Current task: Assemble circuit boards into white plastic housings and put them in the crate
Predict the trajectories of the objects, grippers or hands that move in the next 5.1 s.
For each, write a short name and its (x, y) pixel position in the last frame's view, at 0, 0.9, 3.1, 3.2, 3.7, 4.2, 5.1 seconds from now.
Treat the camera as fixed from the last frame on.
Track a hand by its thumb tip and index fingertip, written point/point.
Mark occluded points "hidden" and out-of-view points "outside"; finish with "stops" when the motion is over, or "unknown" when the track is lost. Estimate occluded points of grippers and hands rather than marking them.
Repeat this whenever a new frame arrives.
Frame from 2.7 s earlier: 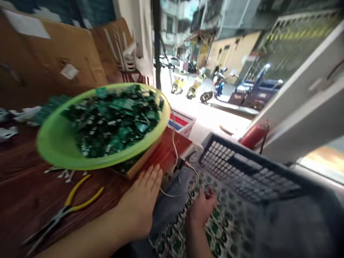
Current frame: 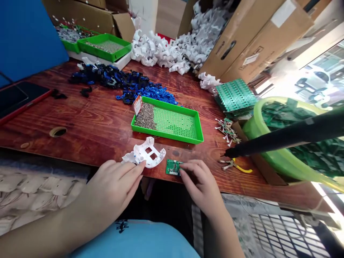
white plastic housing: (143, 155) (142, 174) (164, 208) (167, 204) (141, 163) (130, 155) (149, 174)
green main circuit board: (174, 168) (158, 170) (164, 192) (167, 188) (143, 148) (134, 139) (148, 154)
left hand: (138, 175)/(146, 166) (153, 181)/(145, 158) (162, 203)/(164, 183) (167, 192)/(168, 177) (149, 155)/(145, 141) (133, 146)/(136, 140) (149, 167)/(153, 151)
right hand: (182, 170)/(179, 167) (164, 183)/(161, 179) (173, 200)/(171, 199) (174, 195)/(173, 195) (158, 152)/(154, 149) (170, 96)/(174, 95) (163, 183)/(152, 177)

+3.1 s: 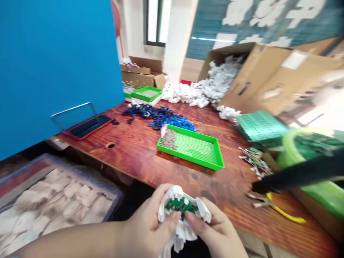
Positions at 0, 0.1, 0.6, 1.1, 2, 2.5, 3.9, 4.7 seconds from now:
white plastic housing: (180, 221) (184, 218) (163, 175) (154, 168) (169, 185) (171, 190) (174, 199) (178, 203)
green main circuit board: (181, 205) (185, 201) (166, 161) (157, 153) (169, 167) (173, 171) (176, 179) (180, 181)
small blue plastic insert: hidden hidden hidden hidden (173, 190) (170, 193) (174, 206) (179, 209)
left hand: (179, 211)/(181, 197) (184, 204)/(185, 193) (170, 169)/(167, 159) (158, 161)/(160, 157) (169, 178)/(173, 167) (182, 199)/(176, 175) (184, 214)/(181, 179) (182, 215)/(182, 185)
right hand: (189, 213)/(188, 217) (190, 208)/(189, 214) (178, 167)/(174, 165) (190, 125)/(193, 124) (180, 196)/(172, 188) (178, 199)/(172, 193) (185, 217)/(177, 206) (186, 214)/(182, 208)

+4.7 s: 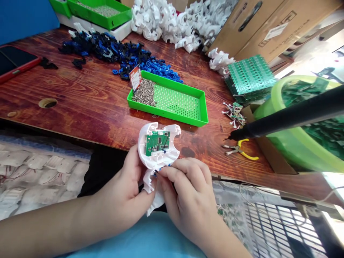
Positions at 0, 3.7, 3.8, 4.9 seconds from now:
white plastic housing: (155, 166) (162, 138) stops
green main circuit board: (157, 142) (163, 127) stops
small blue plastic insert: (156, 172) (160, 144) stops
small wired circuit board: hidden (180, 175) (173, 179) (164, 184)
left hand: (160, 176)/(160, 146) (162, 178)/(175, 160) (169, 186)/(181, 173) (150, 184)/(163, 177)
right hand: (165, 175)/(160, 170) (198, 183)/(198, 173) (191, 188)/(187, 180) (169, 183)/(168, 185)

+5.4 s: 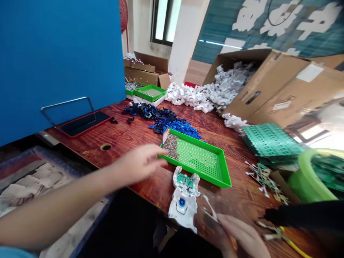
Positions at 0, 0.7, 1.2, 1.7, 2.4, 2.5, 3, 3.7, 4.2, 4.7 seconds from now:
small wired circuit board: (210, 233) (223, 210) (192, 234) (188, 253) outside outside (186, 255) (189, 250) outside outside
black plastic bracket: (130, 120) (134, 122) (182, 247) (181, 253) outside outside outside outside outside outside
left hand: (163, 163)/(165, 153) (142, 122)/(141, 125) (178, 252)/(187, 246) outside outside outside (187, 256)/outside (192, 257)/(197, 253) outside outside

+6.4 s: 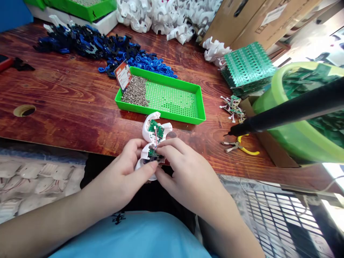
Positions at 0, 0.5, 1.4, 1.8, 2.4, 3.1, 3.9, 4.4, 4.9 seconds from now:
white plastic housing: (154, 145) (150, 146) (154, 157) (150, 158) (151, 157) (147, 159) (151, 165) (150, 165) (144, 155)
green main circuit board: (156, 130) (153, 129) (159, 136) (153, 138) (155, 136) (151, 137) (155, 144) (154, 145) (147, 135)
small wired circuit board: (154, 153) (146, 155) (147, 170) (144, 170) (145, 169) (141, 170) (145, 177) (146, 176) (140, 161)
black plastic bracket: (154, 159) (145, 161) (148, 175) (144, 174) (145, 173) (140, 173) (145, 181) (146, 180) (142, 168)
left hand: (157, 157)/(155, 145) (154, 157)/(153, 141) (153, 172)/(159, 148) (154, 176)/(163, 158) (152, 173)/(158, 152) (147, 173)/(154, 152) (150, 183)/(161, 161) (147, 178)/(159, 155) (149, 162)/(153, 161)
right hand: (160, 165)/(155, 154) (158, 169)/(153, 155) (161, 172)/(160, 173) (158, 174)/(160, 173) (151, 175)/(159, 174) (148, 178)/(156, 175) (154, 178)/(153, 176) (153, 183)/(152, 176) (261, 156)/(272, 143)

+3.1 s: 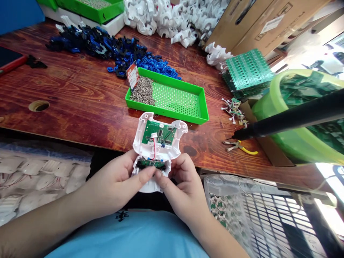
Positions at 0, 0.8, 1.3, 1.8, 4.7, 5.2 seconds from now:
white plastic housing: (155, 154) (160, 160) (159, 160) (153, 150) (164, 139) (161, 141)
green main circuit board: (159, 134) (163, 141) (162, 142) (157, 131) (164, 123) (161, 126)
small wired circuit board: (151, 163) (155, 170) (156, 169) (151, 155) (163, 144) (161, 145)
black plastic bracket: (150, 167) (155, 174) (156, 173) (153, 161) (164, 147) (162, 148)
black electric screwdriver: (290, 119) (290, 119) (290, 119) (290, 119) hidden (239, 73)
left hand: (159, 166)/(163, 148) (160, 175)/(170, 156) (157, 171)/(168, 150) (160, 156)/(163, 156) (175, 144)/(177, 142) (173, 143)/(173, 138)
right hand: (158, 172)/(165, 169) (164, 171)/(163, 170) (163, 176)/(162, 169) (264, 150)/(274, 138) unknown

